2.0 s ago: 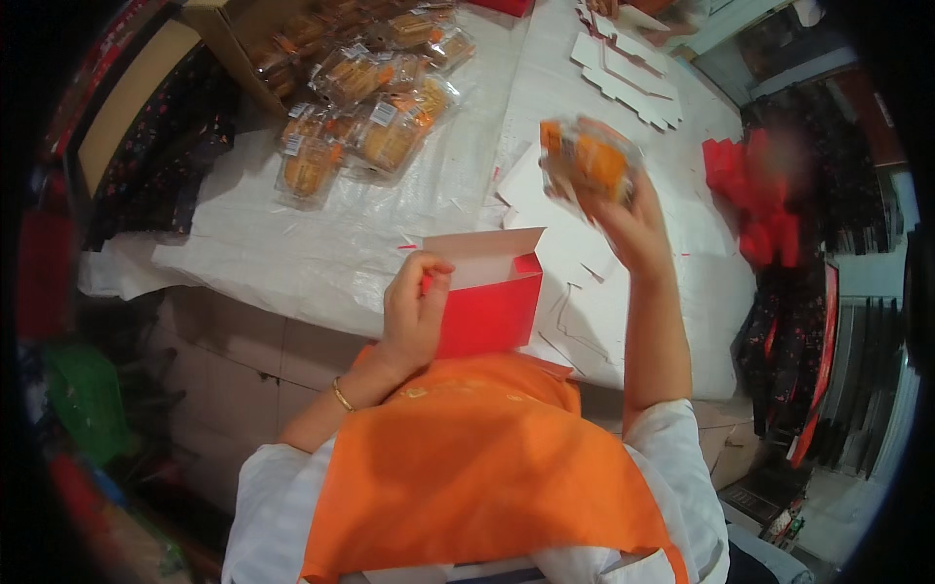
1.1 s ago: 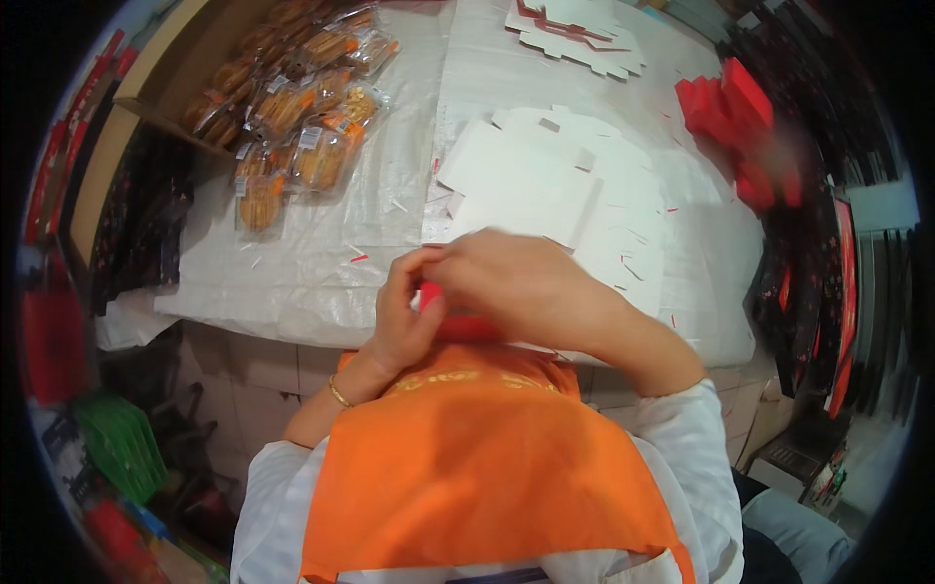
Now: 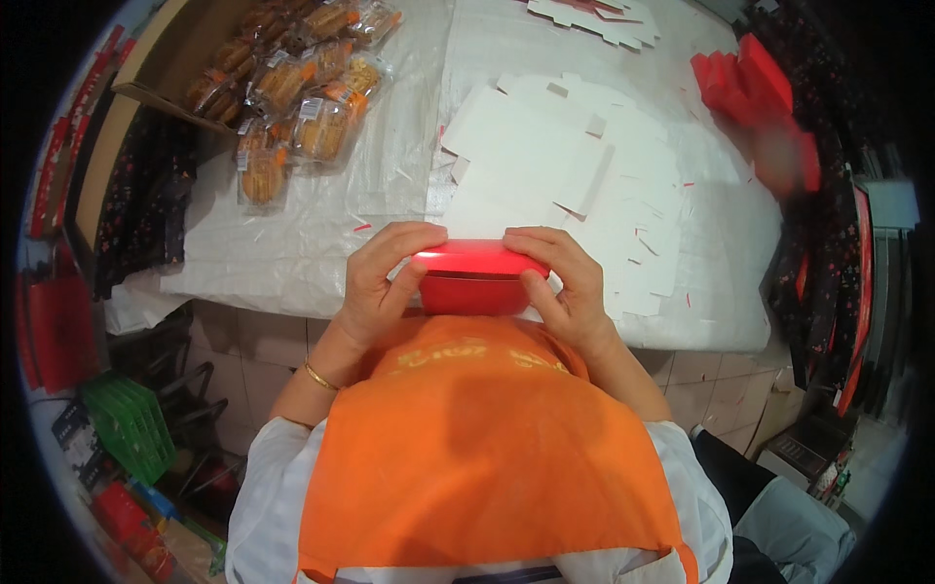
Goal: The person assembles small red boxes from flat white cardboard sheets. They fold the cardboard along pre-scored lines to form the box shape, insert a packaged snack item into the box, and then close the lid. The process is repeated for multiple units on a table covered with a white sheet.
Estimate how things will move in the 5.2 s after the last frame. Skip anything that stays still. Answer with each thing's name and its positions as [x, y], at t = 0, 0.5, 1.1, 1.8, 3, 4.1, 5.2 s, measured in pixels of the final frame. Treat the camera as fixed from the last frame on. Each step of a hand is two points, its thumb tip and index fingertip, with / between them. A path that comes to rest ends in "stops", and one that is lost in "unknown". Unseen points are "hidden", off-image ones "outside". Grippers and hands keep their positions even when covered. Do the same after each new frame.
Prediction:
red cardboard box: [476, 279] [484, 278] [487, 278] [485, 281] [552, 203] [724, 165] [724, 165]
red and white foldable cardboard box: [514, 172] [514, 172] [514, 172] [514, 172] [514, 172] [516, 188] [486, 196]
left hand: [426, 261]/[438, 238] [441, 270]/[458, 247] [447, 283]/[465, 258] [438, 287]/[462, 261] [494, 202]/[473, 138] [427, 233]/[425, 213] [392, 202]/[436, 200]
right hand: [528, 270]/[514, 242] [536, 274]/[517, 251] [528, 293]/[510, 271] [545, 295]/[514, 276] [575, 211]/[611, 178] [558, 249]/[535, 208] [518, 258]/[489, 220]

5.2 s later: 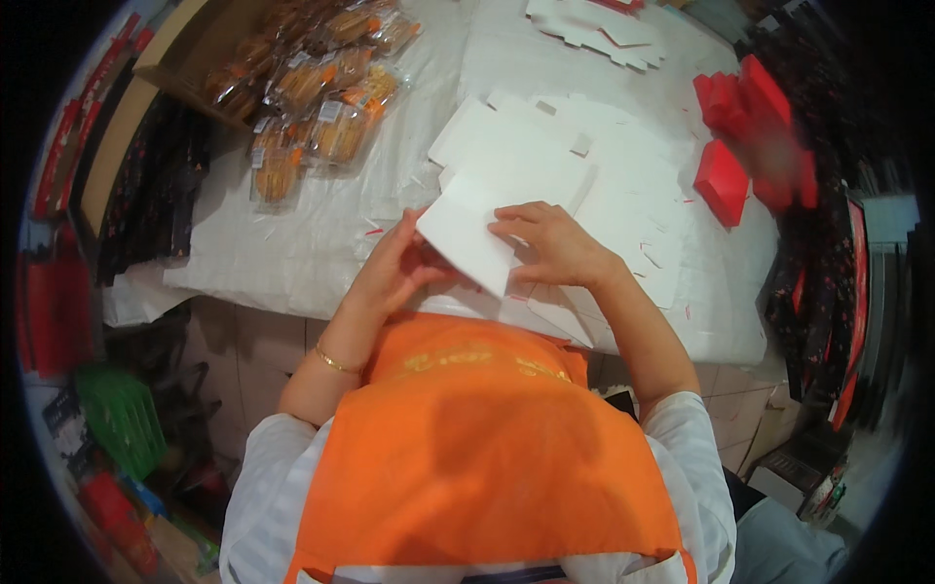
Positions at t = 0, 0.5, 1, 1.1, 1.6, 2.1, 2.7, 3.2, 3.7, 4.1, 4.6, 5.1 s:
red and white foldable cardboard box: [497, 204] [505, 198] [497, 199] [496, 200] [502, 188] [530, 181] [521, 275] [511, 284] [497, 268] [503, 265] [506, 273] [498, 278]
left hand: [404, 207]/[445, 208] [431, 268]/[427, 242] [436, 278]/[434, 251] [436, 279]/[434, 252] [427, 267]/[435, 252] [415, 225]/[407, 154] [477, 291]/[463, 225] [487, 288]/[495, 267] [472, 275]/[479, 267] [478, 264]/[483, 238] [473, 265]/[475, 243] [475, 268]/[473, 244]
right hand: [522, 267]/[496, 230] [555, 117]/[554, 92] [547, 123]/[540, 103] [547, 126]/[539, 106] [553, 96]/[561, 90] [635, 77]/[631, 76] [547, 235]/[539, 212] [527, 222]/[509, 215] [534, 290]/[543, 285] [557, 184]/[551, 184] [521, 212]/[518, 218] [519, 242]/[509, 234]

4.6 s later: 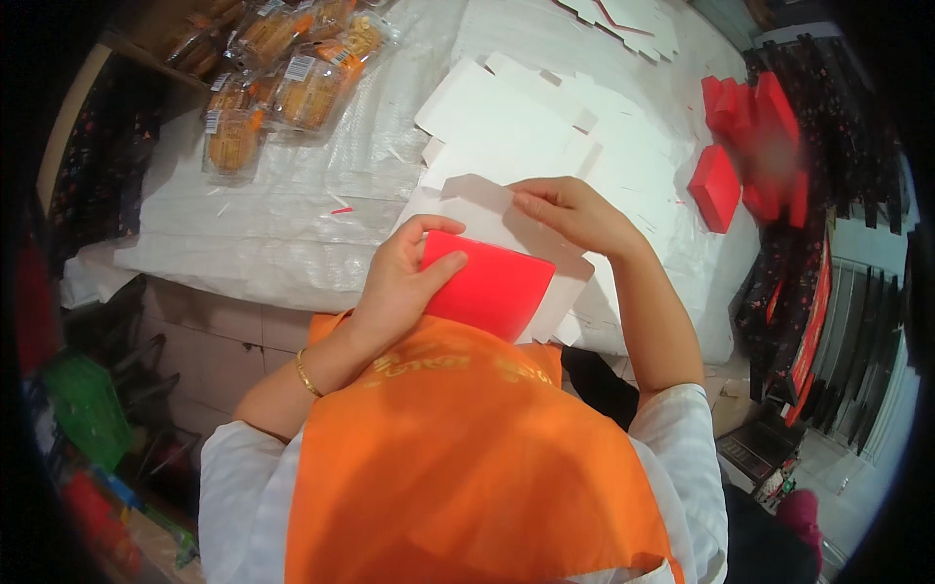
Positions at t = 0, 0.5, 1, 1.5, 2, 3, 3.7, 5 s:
red and white foldable cardboard box: [494, 270] [490, 283] [484, 291] [483, 292] [481, 291] [472, 290] [473, 286] [456, 296]
left hand: [457, 258]/[460, 231] [461, 265]/[459, 236] [458, 270]/[456, 242] [454, 270]/[454, 241] [440, 258]/[455, 251] [425, 260]/[449, 271] [446, 291]/[442, 234] [434, 314]/[430, 265]
right hand: [515, 201]/[507, 204] [513, 240]/[502, 230] [506, 245]/[501, 241] [504, 247]/[499, 243] [500, 246]/[503, 247] [498, 240]/[501, 241] [504, 240]/[504, 241] [482, 267]/[488, 269]

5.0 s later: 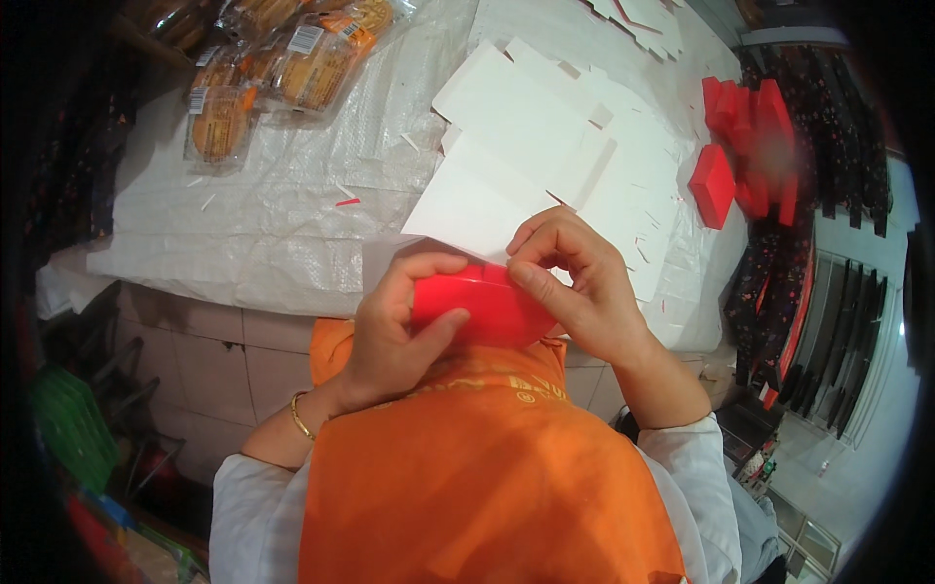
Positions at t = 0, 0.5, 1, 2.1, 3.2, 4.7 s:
red and white foldable cardboard box: [485, 299] [481, 301] [481, 303] [479, 299] [494, 244] [551, 308]
left hand: [456, 317]/[452, 264] [458, 312]/[455, 267] [455, 299]/[459, 264] [429, 283]/[457, 277] [380, 230]/[355, 178] [528, 191]/[542, 199]
right hand: [518, 270]/[522, 271] [519, 277]/[525, 271] [520, 283]/[524, 279] [522, 286]/[503, 275] [545, 196]/[516, 137] [630, 238]/[611, 215]

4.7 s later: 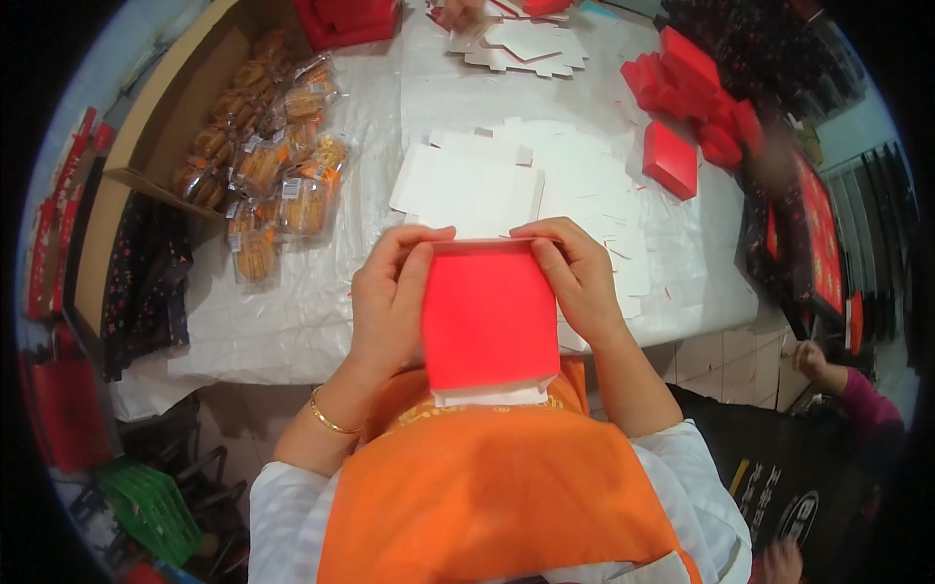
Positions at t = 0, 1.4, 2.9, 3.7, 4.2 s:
red and white foldable cardboard box: [489, 317] [496, 341] [506, 336] [479, 353] [480, 356]
left hand: [422, 239]/[447, 241] [449, 297]/[467, 274] [460, 314]/[443, 236] [399, 353]/[433, 305] [403, 330]/[437, 303]
right hand: [542, 239]/[522, 230] [554, 288]/[525, 276] [565, 294]/[538, 272] [581, 351]/[553, 314] [576, 363]/[523, 347]

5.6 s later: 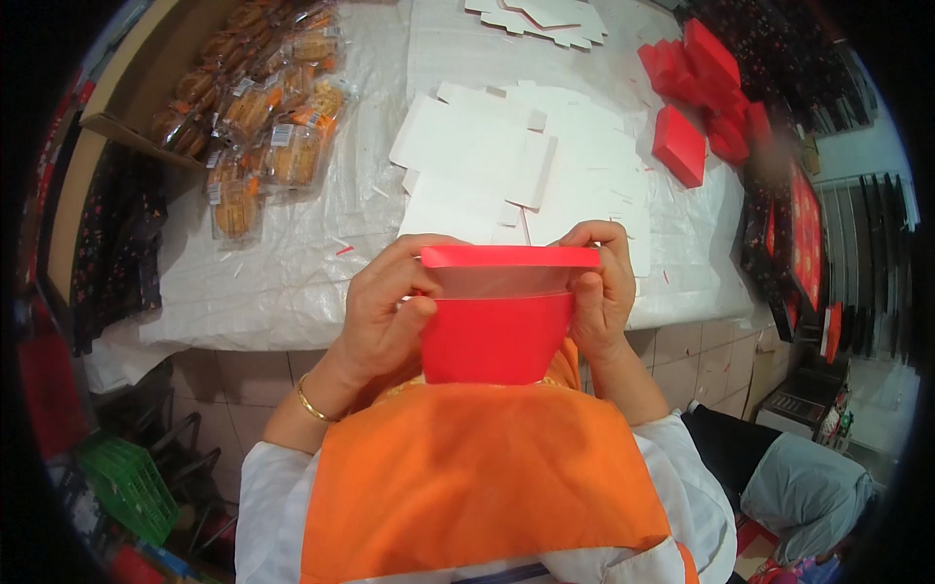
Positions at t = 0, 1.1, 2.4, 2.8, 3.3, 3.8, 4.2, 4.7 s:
red and white foldable cardboard box: [500, 321] [497, 317] [494, 318] [501, 290] [429, 194] [440, 297] [429, 297] [419, 300]
left hand: [441, 303]/[433, 296] [434, 259]/[465, 246] [448, 285]/[460, 256] [424, 258]/[418, 195] [343, 264]/[282, 228] [415, 256]/[416, 219] [401, 265]/[415, 218] [391, 272]/[402, 221]
right hand: [572, 274]/[564, 270] [577, 276]/[549, 255] [555, 293]/[519, 266] [537, 249]/[509, 206] [500, 190]/[510, 134] [496, 291]/[464, 219] [480, 270]/[451, 215] [450, 253]/[419, 205]

